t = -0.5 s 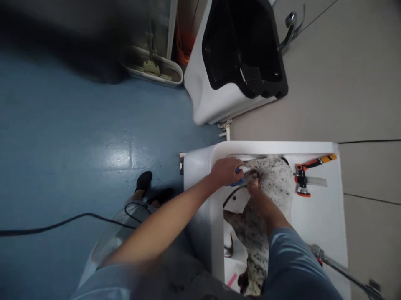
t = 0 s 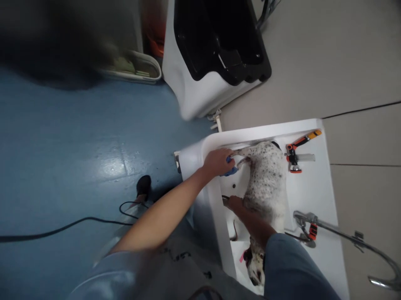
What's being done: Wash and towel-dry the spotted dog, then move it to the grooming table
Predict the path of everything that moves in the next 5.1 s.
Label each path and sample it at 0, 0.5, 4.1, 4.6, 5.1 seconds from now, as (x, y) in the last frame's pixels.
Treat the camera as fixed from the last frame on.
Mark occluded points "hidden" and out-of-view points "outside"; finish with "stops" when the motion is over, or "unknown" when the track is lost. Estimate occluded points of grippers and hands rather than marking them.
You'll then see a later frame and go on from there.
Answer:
blue towel: (230, 167) (225, 167) (242, 264) outside (271, 282)
black and white spotted dog: (266, 196) hidden hidden hidden (269, 217)

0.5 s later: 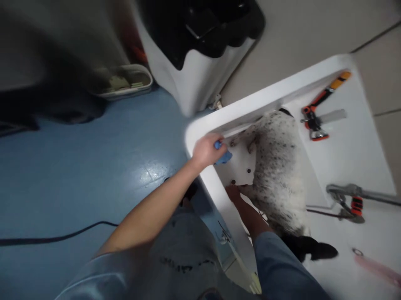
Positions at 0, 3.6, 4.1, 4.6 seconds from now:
blue towel: (222, 153) (266, 247) outside (300, 266)

